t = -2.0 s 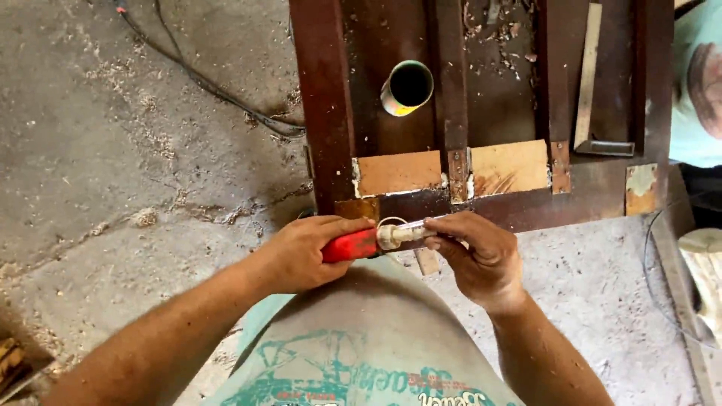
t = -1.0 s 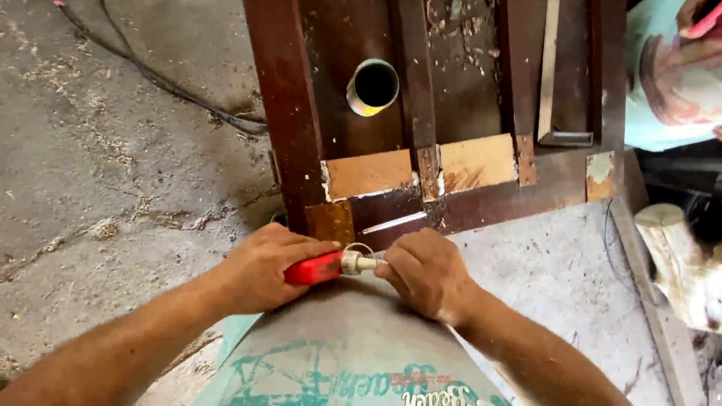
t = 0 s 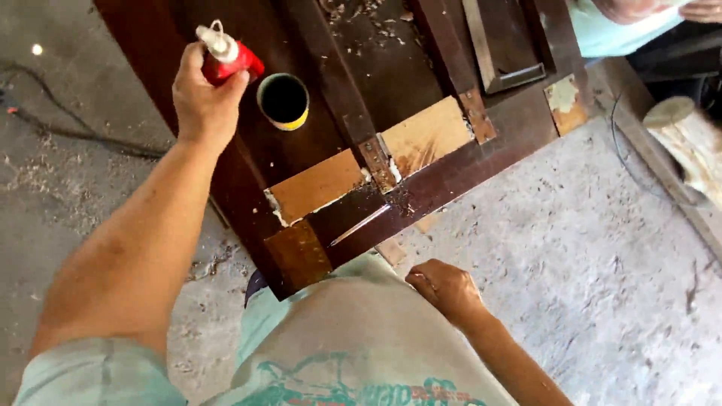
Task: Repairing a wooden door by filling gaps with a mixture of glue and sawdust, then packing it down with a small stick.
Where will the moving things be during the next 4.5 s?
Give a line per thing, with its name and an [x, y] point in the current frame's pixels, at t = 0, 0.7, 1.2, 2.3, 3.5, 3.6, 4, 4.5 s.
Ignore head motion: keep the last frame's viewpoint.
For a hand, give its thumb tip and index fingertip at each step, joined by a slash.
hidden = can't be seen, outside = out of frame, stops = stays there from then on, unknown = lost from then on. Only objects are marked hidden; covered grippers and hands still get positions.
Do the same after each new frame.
thin wooden stick with blue tip: [361, 224] [361, 224] [361, 224] [377, 234] [391, 158] [390, 160] [392, 164] [390, 172]
left hand: [242, 74]/[222, 55] [266, 82]/[229, 52] [305, 209]/[301, 201] [397, 236]/[400, 230] [408, 162]/[410, 154] [408, 163]/[410, 155] [410, 167]/[412, 159] [408, 176]/[411, 167]
right hand: [412, 276]/[411, 278] [411, 274]/[409, 271] [405, 267]/[403, 261] [390, 242]/[387, 238] [404, 248]/[403, 244] stops

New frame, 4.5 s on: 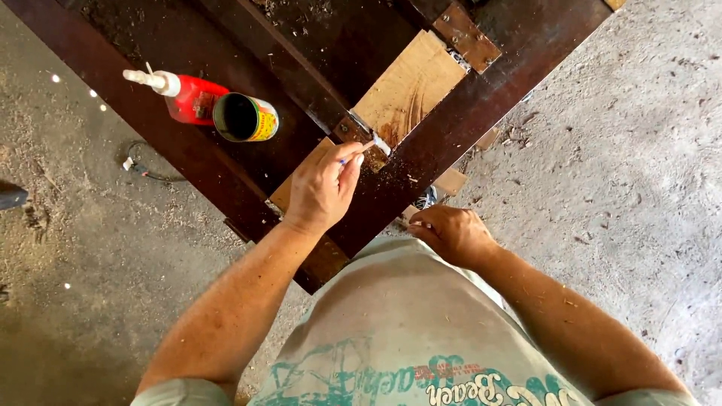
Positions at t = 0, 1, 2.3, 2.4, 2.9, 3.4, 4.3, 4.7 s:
thin wooden stick with blue tip: [357, 153] [373, 165] [361, 160] [360, 158] [358, 156] [357, 158] [304, 196] [299, 202]
left hand: [363, 157]/[363, 146] [373, 171]/[379, 158] [364, 164]/[369, 153] [363, 163]/[368, 153] [359, 163]/[364, 152] [356, 166]/[361, 156] [302, 208]/[303, 193] [297, 211]/[302, 197]
right hand: [412, 228]/[413, 222] [413, 229]/[412, 224] [414, 230]/[413, 225] [415, 230]/[414, 225] [417, 231]/[416, 225] [420, 229]/[422, 226] [404, 234]/[400, 232] [389, 243]/[396, 241]

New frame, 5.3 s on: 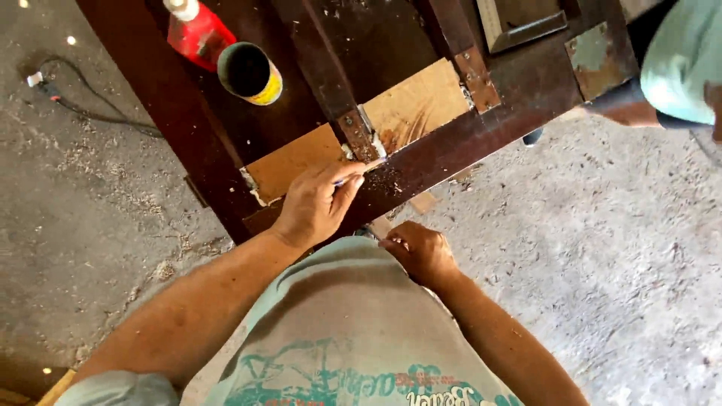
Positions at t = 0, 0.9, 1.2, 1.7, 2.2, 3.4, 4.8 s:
thin wooden stick with blue tip: [360, 171] [346, 170] [341, 180] [308, 210] [264, 237] [319, 147] [316, 212]
left hand: [356, 177]/[365, 168] [338, 183]/[349, 169] [308, 193]/[325, 179] [274, 235]/[284, 214] [241, 256]/[247, 239] [313, 145]/[316, 147] [307, 258]/[311, 233]
right hand: [386, 241]/[389, 238] [389, 233]/[389, 229] [396, 225]/[390, 220] [389, 239]/[391, 241] [352, 265]/[352, 257] [399, 210]/[393, 206] [412, 210]/[410, 209]

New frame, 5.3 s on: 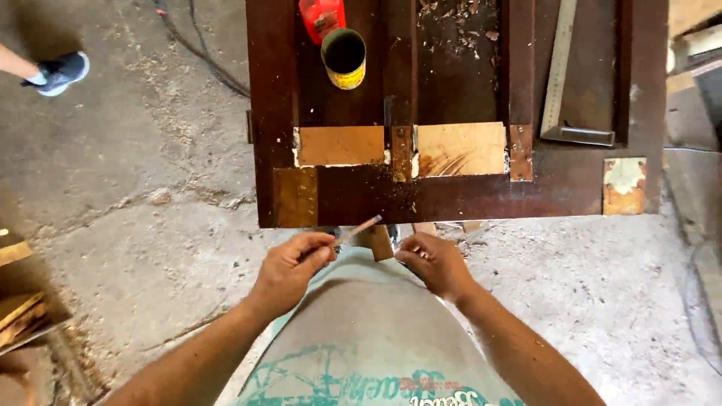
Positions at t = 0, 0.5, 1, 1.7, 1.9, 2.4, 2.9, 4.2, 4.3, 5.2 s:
thin wooden stick with blue tip: [357, 230] [297, 225] [293, 225] [381, 214] [385, 216] [408, 193] [413, 202] [379, 102] [383, 96] [383, 96]
left hand: [325, 251]/[332, 236] [254, 250]/[265, 239] [248, 248]/[261, 243] [365, 236]/[370, 224] [377, 237]/[379, 220] [413, 216]/[414, 196] [420, 224]/[420, 208] [356, 121]/[361, 105] [352, 135]/[358, 119] [323, 257]/[332, 251]
right hand: [398, 252]/[400, 250] [369, 250]/[368, 239] [415, 200]/[431, 176] [436, 195]/[447, 170] [455, 195]/[464, 180] [497, 225]/[490, 222] [512, 220]/[506, 220] [497, 203]/[494, 208] [498, 200]/[494, 208] [495, 194]/[492, 205]

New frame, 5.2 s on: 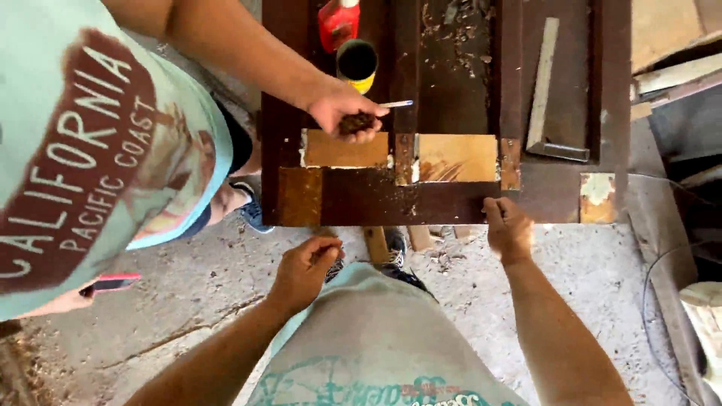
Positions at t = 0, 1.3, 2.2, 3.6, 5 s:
thin wooden stick with blue tip: [390, 105] [390, 105] [390, 105] [390, 105] [371, 113]
left hand: [334, 250]/[342, 245] [452, 257]/[453, 250] [457, 262]/[460, 255] [458, 261]/[461, 254] [326, 277]/[331, 267]
right hand: [489, 199]/[485, 210] [477, 206]/[475, 167] [477, 207]/[474, 172] [471, 211]/[466, 202] [377, 115]/[385, 114]

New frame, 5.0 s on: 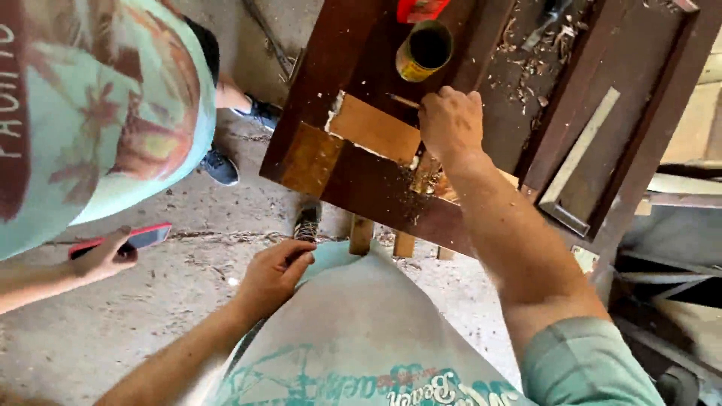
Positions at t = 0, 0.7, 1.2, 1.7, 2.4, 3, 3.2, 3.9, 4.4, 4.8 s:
thin wooden stick with blue tip: [408, 103] [511, 179] [497, 176] [472, 181] [476, 178] [483, 189] [468, 193] [480, 193] [461, 195] [461, 195]
left hand: [308, 255]/[317, 247] [339, 245]/[347, 239] [339, 255]/[346, 249] [337, 258]/[346, 251] [327, 259]/[336, 251] stops
right hand: [420, 109]/[428, 111] [502, 178]/[498, 183] [487, 174]/[481, 175] [463, 178]/[458, 180] [469, 174]/[464, 174] [479, 183]/[472, 186] [462, 189]/[459, 191] [470, 189]/[464, 192] [452, 191]/[446, 192] [451, 190]/[446, 193]

